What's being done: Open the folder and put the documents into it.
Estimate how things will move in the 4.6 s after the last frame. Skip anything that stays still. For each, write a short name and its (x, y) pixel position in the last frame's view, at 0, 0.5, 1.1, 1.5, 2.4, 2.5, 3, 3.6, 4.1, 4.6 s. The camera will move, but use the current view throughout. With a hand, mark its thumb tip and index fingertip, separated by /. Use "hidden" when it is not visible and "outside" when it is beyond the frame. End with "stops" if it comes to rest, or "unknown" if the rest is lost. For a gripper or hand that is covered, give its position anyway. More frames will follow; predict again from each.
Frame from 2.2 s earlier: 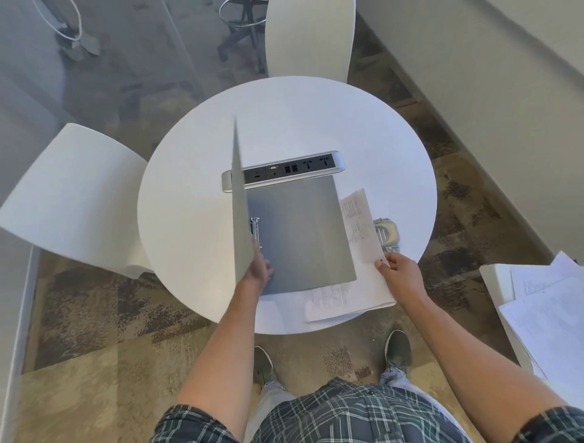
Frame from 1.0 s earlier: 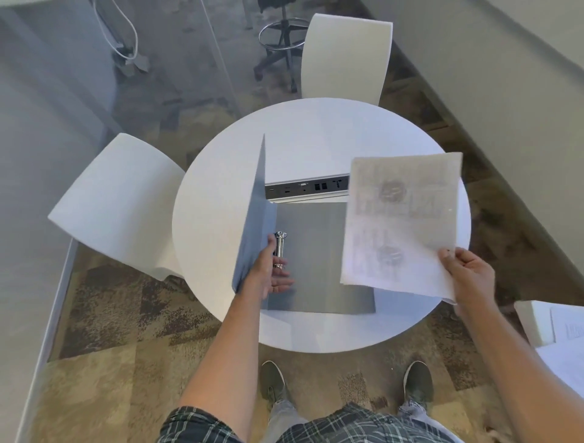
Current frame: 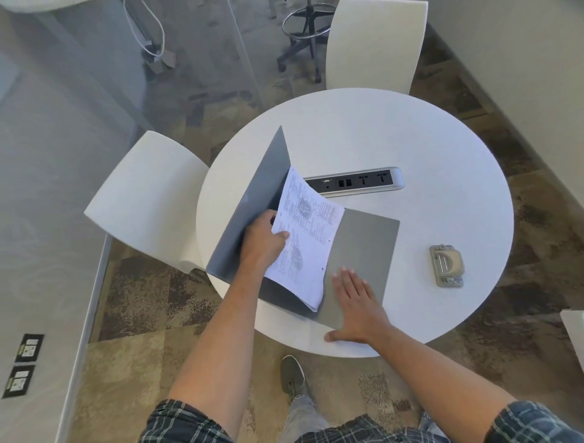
grey ring binder: (338, 251) (332, 264) (349, 252) (349, 252) (311, 224) (314, 220) (309, 215) stops
stack of printed documents: (304, 239) (283, 240) (337, 223) (359, 242) (366, 268) (365, 268) (363, 268) stops
left hand: (285, 232)/(281, 220) (265, 227)/(259, 215) (334, 247)/(337, 224) (380, 276)/(374, 254) (312, 247)/(316, 247) (317, 246)/(320, 248) (324, 246)/(323, 240) (321, 252)/(322, 247) (328, 239)/(324, 240) (322, 239)/(322, 241)
right hand: (324, 333)/(339, 273) (369, 335)/(367, 275) (343, 240)/(329, 242) (376, 270)/(361, 256) (392, 271)/(392, 262) (392, 271)/(392, 262) (394, 266)/(395, 265) (390, 278)/(391, 269) (389, 268)/(390, 267) (391, 265)/(388, 271)

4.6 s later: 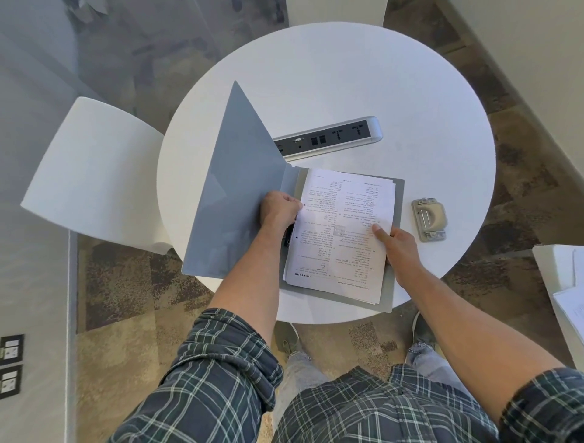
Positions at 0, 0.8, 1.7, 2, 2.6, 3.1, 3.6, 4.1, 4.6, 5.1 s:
left hand: (299, 207)/(299, 208) (291, 211)/(294, 212) (297, 210)/(295, 212) (296, 208)/(297, 209) (288, 212)/(295, 208) (291, 244)/(288, 246) (292, 249)/(293, 253) (289, 245)/(292, 246) (294, 242)/(293, 242) (289, 243)/(293, 241)
right hand: (373, 226)/(371, 233) (371, 229)/(374, 240) (372, 231)/(371, 233) (373, 231)/(371, 233) (374, 231)/(373, 233) (374, 231)/(373, 234) (373, 232)/(381, 232) (369, 236)/(380, 230) (368, 240)/(378, 232) (367, 242)/(374, 237)

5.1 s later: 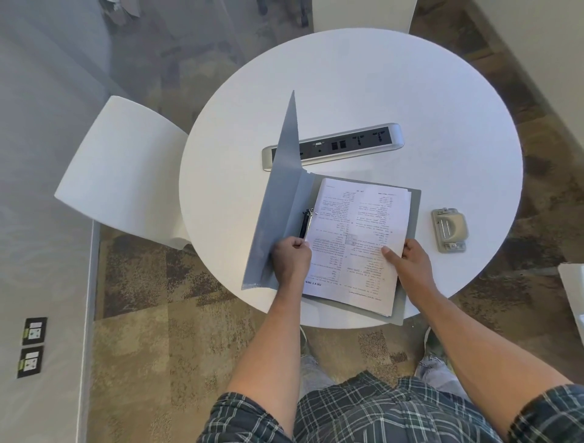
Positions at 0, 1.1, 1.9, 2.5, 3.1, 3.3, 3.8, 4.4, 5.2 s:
left hand: (304, 246)/(309, 244) (299, 245)/(305, 245) (300, 242)/(303, 244) (301, 245)/(302, 250) (306, 247)/(310, 248) (307, 245)/(311, 248) (311, 212)/(310, 219) (311, 210)/(316, 212) (312, 216)/(314, 222)
right hand: (383, 249)/(390, 245) (384, 249)/(388, 243) (381, 250)/(386, 243) (384, 251)/(388, 244) (388, 248)/(390, 243) (386, 245)/(388, 242) (385, 243)/(387, 244) (383, 246)/(386, 244) (378, 265)/(391, 233)

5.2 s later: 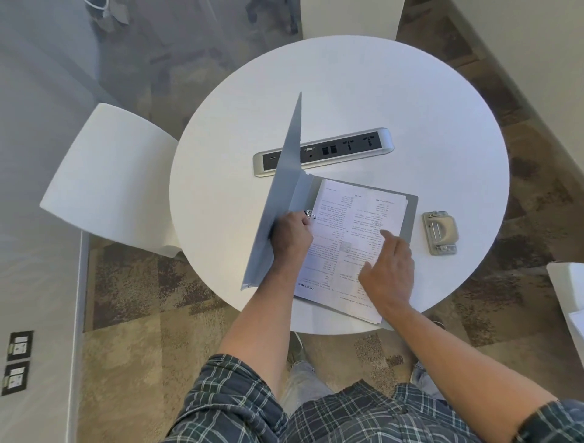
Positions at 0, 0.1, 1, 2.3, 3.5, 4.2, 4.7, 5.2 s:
grey ring binder: (295, 203) (295, 203) (277, 226) (268, 231) (267, 260) (265, 282) stops
stack of printed documents: (349, 248) (348, 249) (350, 242) (348, 242) (348, 247) (347, 250) (299, 227) (270, 242)
left hand: (304, 222)/(307, 228) (303, 223)/(304, 225) (288, 254)/(295, 253) (293, 258)/(294, 253) (306, 258)/(298, 266) (305, 260)/(299, 267) (322, 240)/(291, 229) (254, 247)/(249, 238)
right hand: (371, 270)/(383, 237) (360, 265)/(358, 232) (316, 255)/(315, 229) (300, 275)/(301, 238) (361, 259)/(400, 249) (369, 247)/(375, 251) (292, 224)/(293, 223) (276, 263)/(265, 253)

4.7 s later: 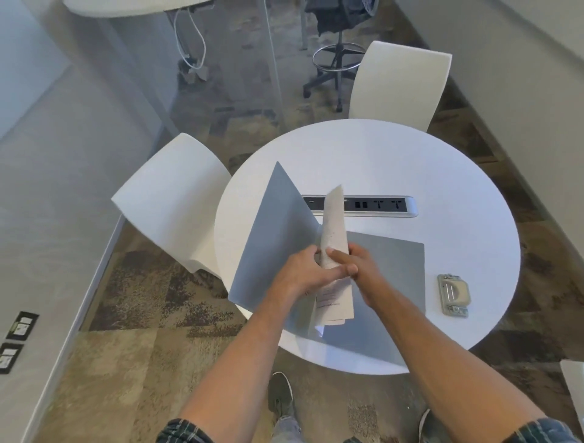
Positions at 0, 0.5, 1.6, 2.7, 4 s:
grey ring binder: (306, 242) (306, 242) (306, 242) (306, 242) (318, 263)
stack of printed documents: (334, 256) (303, 265) (301, 265) (350, 263) (368, 287)
left hand: (355, 266)/(326, 257) (290, 266)/(286, 258) (272, 268)/(269, 258) (367, 277)/(362, 274) (326, 282)/(315, 286)
right hand: (328, 252)/(327, 253) (305, 285)/(296, 275) (318, 311)/(315, 284) (380, 258)/(361, 252) (334, 326)/(330, 293)

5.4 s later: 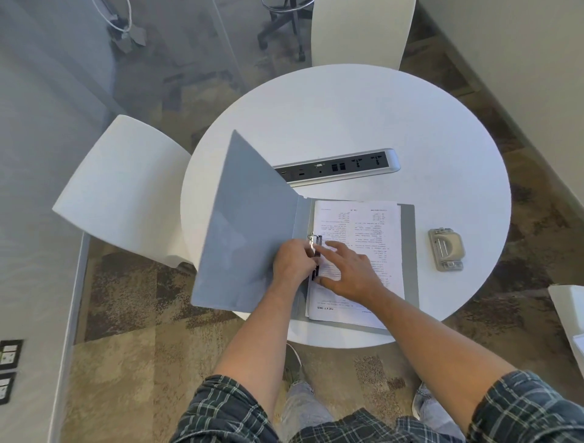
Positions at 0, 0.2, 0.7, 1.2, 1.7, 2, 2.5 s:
grey ring binder: (297, 233) (298, 237) (297, 241) (305, 241) (327, 231) (358, 239) (353, 242)
left hand: (320, 260)/(314, 260) (316, 260)/(310, 264) (316, 267)/(310, 272) (307, 221)/(278, 183) (362, 262)/(342, 234) (368, 314)/(364, 266) (368, 311)/(350, 274)
right hand: (317, 277)/(316, 244) (314, 282)/(317, 253) (317, 273)/(319, 248) (323, 272)/(319, 245) (371, 218)/(353, 218) (407, 244)/(416, 220) (397, 277)/(394, 253)

